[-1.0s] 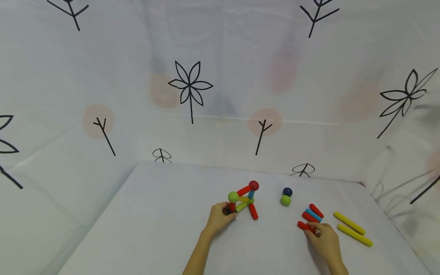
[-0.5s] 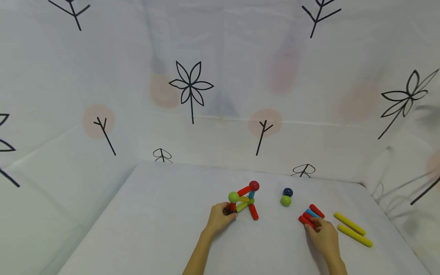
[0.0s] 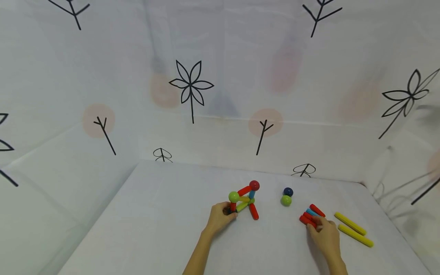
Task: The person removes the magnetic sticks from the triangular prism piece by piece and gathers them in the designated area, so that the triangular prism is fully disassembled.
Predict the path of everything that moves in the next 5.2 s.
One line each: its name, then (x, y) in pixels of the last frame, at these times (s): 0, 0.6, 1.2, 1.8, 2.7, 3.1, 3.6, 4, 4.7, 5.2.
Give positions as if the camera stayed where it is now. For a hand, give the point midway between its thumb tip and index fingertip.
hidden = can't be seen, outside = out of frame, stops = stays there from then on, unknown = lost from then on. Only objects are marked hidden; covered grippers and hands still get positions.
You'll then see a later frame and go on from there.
left hand: (242, 211) (249, 185) (254, 187) stops
right hand: (319, 224) (285, 193) (263, 186) (259, 185) (258, 185) (259, 184) stops

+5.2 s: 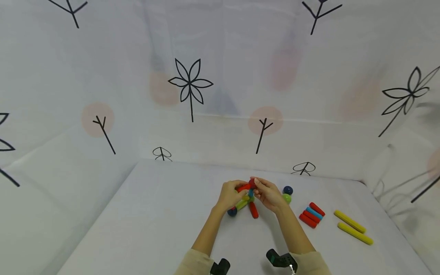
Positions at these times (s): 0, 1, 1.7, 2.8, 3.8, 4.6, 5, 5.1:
red magnetic ball: (253, 183) (266, 184) (283, 206) stops
short red magnetic stick: (243, 188) (244, 188) (244, 188) (244, 188) (244, 188) (247, 193) (247, 199) (247, 201)
left hand: (254, 188) (254, 188) (252, 189) (251, 191) (243, 193) stops
right hand: (259, 180) (273, 180) (291, 206) (283, 199) (249, 187) (250, 193) (251, 200) (251, 203)

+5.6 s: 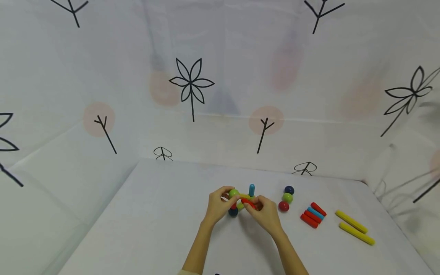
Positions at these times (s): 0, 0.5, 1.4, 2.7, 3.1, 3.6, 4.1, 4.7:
short red magnetic stick: (250, 203) (268, 210) (306, 230) (307, 225) stops
left hand: (243, 193) (243, 194) (244, 194) (244, 194) (244, 194) (244, 193) (244, 195) (241, 209)
right hand: (254, 206) (272, 210) (313, 232) (319, 226) (291, 215) (265, 214) (262, 206) (257, 183)

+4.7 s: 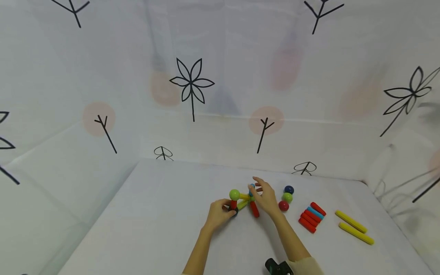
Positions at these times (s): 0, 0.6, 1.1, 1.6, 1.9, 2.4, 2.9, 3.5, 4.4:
short light blue magnetic stick: (252, 189) (254, 189) (261, 198) (261, 202) (262, 204) (273, 211) (299, 226) (305, 230) (308, 230)
right hand: (257, 183) (258, 187) (267, 198) (266, 204) (267, 205) (278, 211) (305, 227) (311, 231) (282, 214)

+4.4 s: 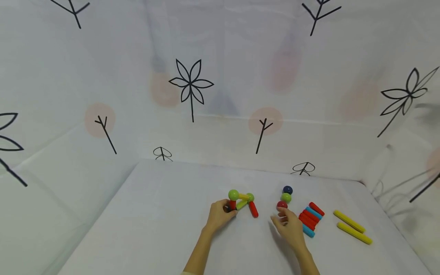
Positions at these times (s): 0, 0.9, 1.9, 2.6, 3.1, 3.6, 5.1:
short red magnetic stick: (253, 209) (254, 206) (259, 205) (266, 213) (289, 229) (297, 231) (301, 231)
right hand: (281, 214) (258, 206) (263, 206) (268, 213) (290, 230) (300, 232) (236, 199)

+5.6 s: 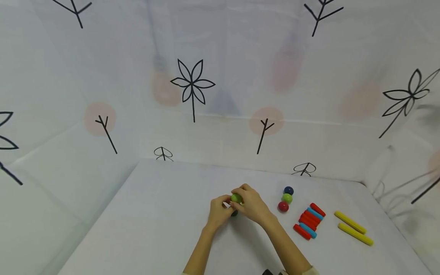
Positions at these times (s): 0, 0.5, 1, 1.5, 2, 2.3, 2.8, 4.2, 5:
green magnetic ball: (236, 198) (237, 197) (239, 196) (240, 199) (242, 203) (242, 202) (244, 200) (312, 231) (282, 214)
short red magnetic stick: hidden hidden (233, 203) (229, 197) (227, 196) (225, 193) stops
dark blue magnetic ball: (234, 212) (234, 212) (234, 212) (233, 209) (232, 206) (234, 206) (233, 205) (232, 201) (232, 200)
left hand: (242, 204) (244, 203) (244, 201) (237, 197) (240, 200) (249, 206) (250, 203) (248, 198) (248, 197)
right hand: (238, 199) (239, 199) (241, 196) (243, 200) (245, 203) (245, 203) (248, 201) (317, 228) (289, 215)

